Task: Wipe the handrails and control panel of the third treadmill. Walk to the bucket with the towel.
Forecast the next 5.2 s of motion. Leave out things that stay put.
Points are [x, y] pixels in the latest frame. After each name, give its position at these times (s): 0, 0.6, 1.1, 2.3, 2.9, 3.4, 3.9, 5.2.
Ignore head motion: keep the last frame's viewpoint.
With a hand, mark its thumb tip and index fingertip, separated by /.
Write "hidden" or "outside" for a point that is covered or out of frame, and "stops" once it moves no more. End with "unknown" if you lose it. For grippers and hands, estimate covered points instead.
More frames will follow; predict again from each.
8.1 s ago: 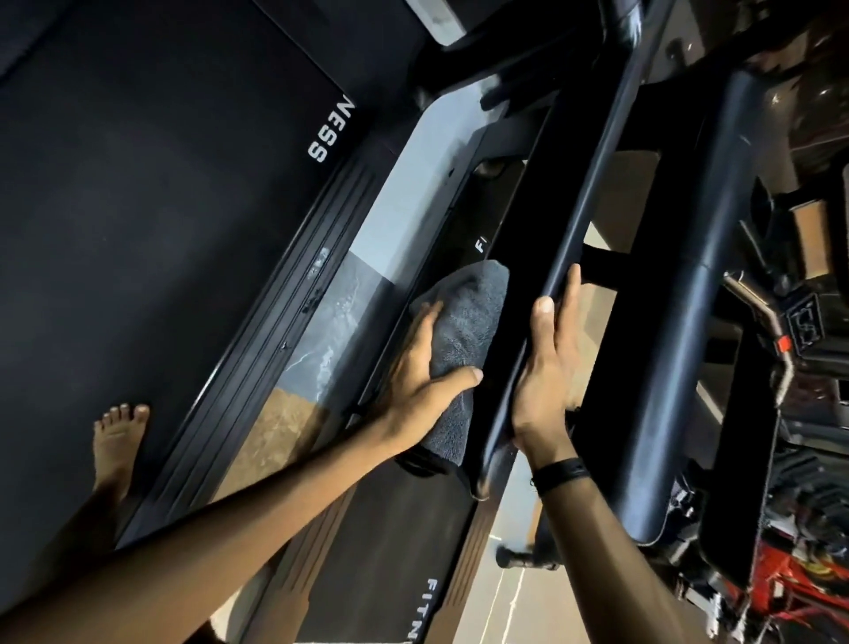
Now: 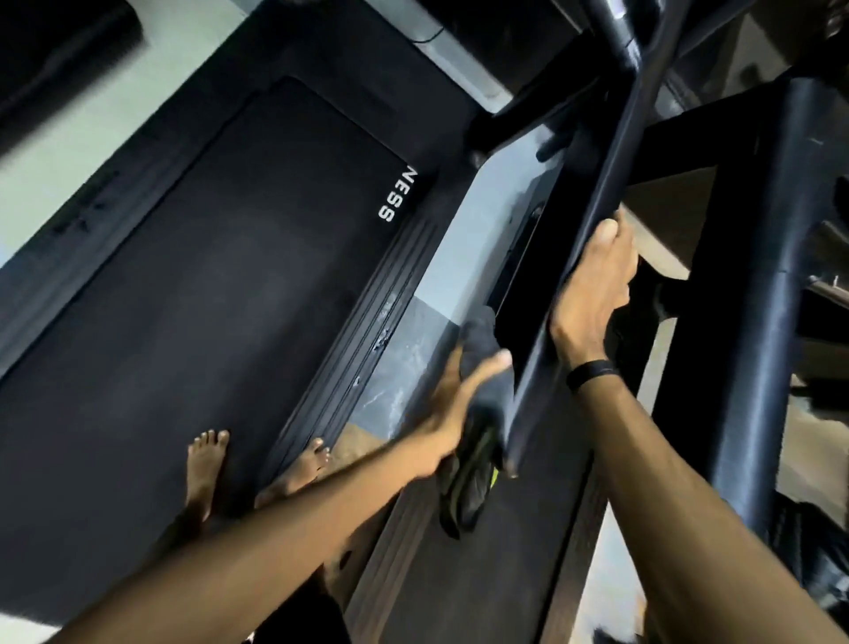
gray microfiber towel: [480, 412] [383, 339] [167, 229] hidden hidden outside outside hidden
left hand: [500, 354]/[478, 353] [440, 306]/[472, 249] [291, 284]/[332, 195] unknown
right hand: [611, 231]/[619, 214] [505, 209]/[525, 151] [401, 175]/[409, 156] unknown

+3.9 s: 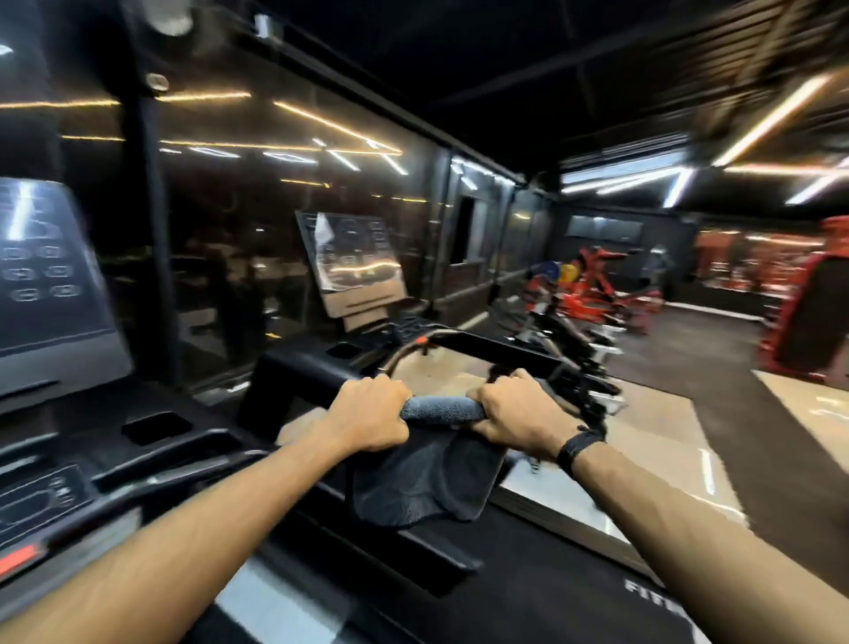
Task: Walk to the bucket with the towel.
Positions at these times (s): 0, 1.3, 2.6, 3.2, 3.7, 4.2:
gray microfiber towel: [428, 458] hidden hidden hidden hidden outside

